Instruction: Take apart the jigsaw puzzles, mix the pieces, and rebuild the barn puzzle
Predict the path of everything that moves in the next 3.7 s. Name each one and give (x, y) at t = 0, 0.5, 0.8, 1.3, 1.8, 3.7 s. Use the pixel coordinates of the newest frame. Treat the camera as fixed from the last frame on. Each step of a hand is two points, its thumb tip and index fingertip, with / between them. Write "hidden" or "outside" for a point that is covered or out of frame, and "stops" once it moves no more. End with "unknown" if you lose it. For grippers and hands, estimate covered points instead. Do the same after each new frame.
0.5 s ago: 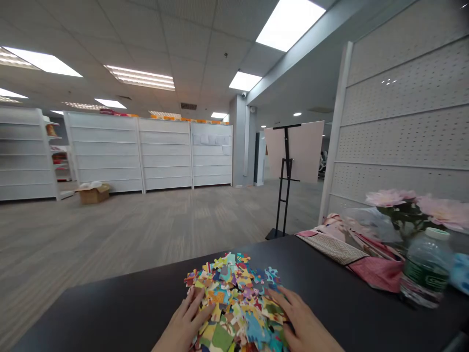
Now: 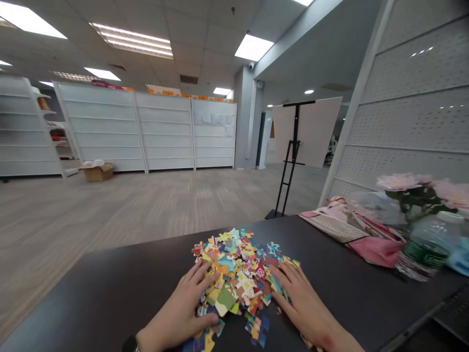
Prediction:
pile of colorful jigsaw pieces: (238, 277) (234, 281) (240, 273) (241, 280) (261, 277) (279, 286)
left hand: (218, 323)/(220, 275) (222, 331)/(227, 284) (222, 311)/(229, 285) (222, 320)/(223, 265) (246, 299)/(246, 256) (240, 273)/(244, 256)
right hand: (271, 293)/(267, 269) (244, 276)/(238, 256) (239, 228)/(239, 222) (245, 246)/(239, 246) (259, 321)/(247, 290) outside/(306, 335)

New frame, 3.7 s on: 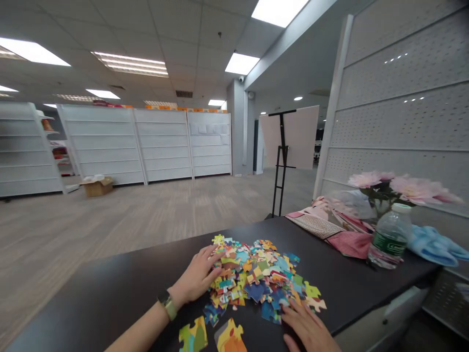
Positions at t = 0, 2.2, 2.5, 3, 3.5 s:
pile of colorful jigsaw pieces: (256, 277) (261, 272) (265, 266) (252, 270) (257, 271)
left hand: (222, 267)/(227, 253) (207, 290)/(223, 279) (264, 301)/(272, 281) (225, 303)/(233, 274) (265, 327)/(272, 279)
right hand: (285, 335)/(279, 318) (271, 295)/(263, 277) (267, 301)/(262, 272) (262, 264)/(262, 248) (266, 301)/(264, 268)

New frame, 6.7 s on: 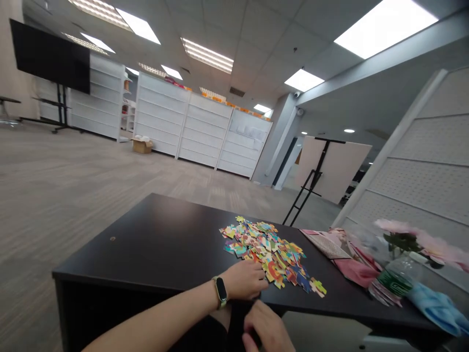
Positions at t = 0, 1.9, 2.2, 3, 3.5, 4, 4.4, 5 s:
lime green and cream jigsaw piece: hidden (237, 231) (233, 230) (215, 232) (216, 235) (215, 232) (212, 234) (214, 237)
left hand: (262, 290)/(259, 288) (238, 236)/(241, 230) (231, 236)/(235, 224) (206, 239)/(219, 221) (211, 241)/(218, 229) (211, 239)/(214, 227) (206, 240)/(211, 229) (208, 243)/(213, 232)
right hand: (238, 337)/(234, 329) (276, 266)/(268, 274) (248, 211)/(244, 218) (241, 230)/(235, 219) (239, 230)/(232, 217) (235, 226)/(231, 226) (248, 227)/(243, 224) (235, 236)/(227, 228)

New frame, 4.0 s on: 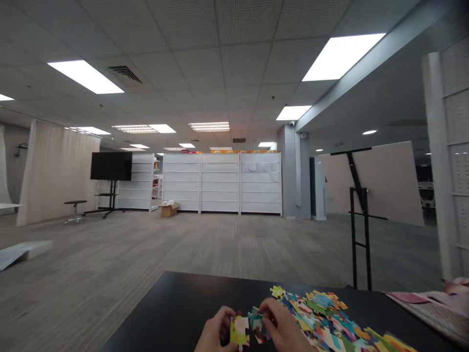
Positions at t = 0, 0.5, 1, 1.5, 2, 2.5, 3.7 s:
lime green and cream jigsaw piece: (240, 330) (235, 337) (238, 344) outside outside outside outside
red and purple jigsaw piece: (260, 327) (260, 327) (258, 328) (257, 329) (244, 334) (234, 339) (233, 341)
left hand: (235, 349)/(237, 320) outside/(232, 325) outside/(235, 334) outside (239, 341)/(247, 319) (227, 344)/(230, 339) outside/(232, 347)
right hand: (265, 315)/(260, 315) (289, 311)/(280, 305) (272, 336)/(257, 319) (271, 335)/(257, 321) (257, 337)/(239, 333) outside/(237, 344) (294, 300)/(279, 295)

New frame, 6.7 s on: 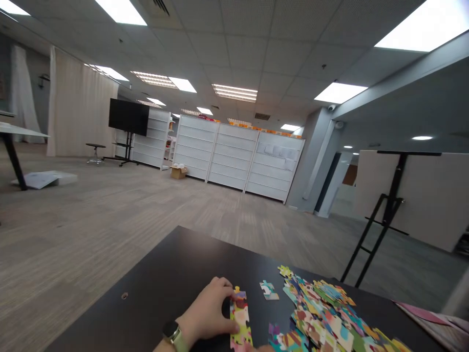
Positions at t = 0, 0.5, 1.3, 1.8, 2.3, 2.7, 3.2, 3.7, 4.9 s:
lime green and cream jigsaw piece: (240, 317) (239, 320) (233, 325) (233, 324) (227, 325) stops
red and purple jigsaw piece: (239, 298) (238, 301) (231, 304) stops
pink and green jigsaw piece: hidden (235, 349) (244, 350) (241, 341) (241, 341) outside outside outside outside
left hand: (236, 338)/(238, 310) (233, 336)/(240, 311) outside/(234, 333) outside/(235, 338) (226, 342)/(233, 318) (228, 344)/(237, 321) (222, 341)/(230, 316) (221, 337)/(226, 314) (226, 331)/(229, 314)

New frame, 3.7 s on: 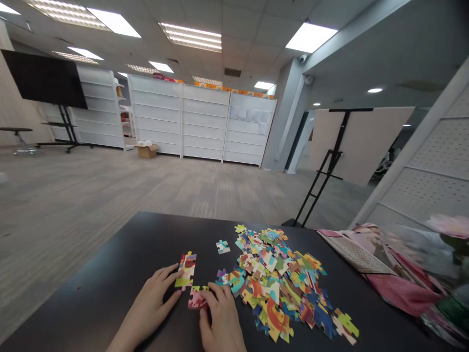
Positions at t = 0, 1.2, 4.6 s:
pink and green jigsaw piece: (199, 297) (198, 298) outside

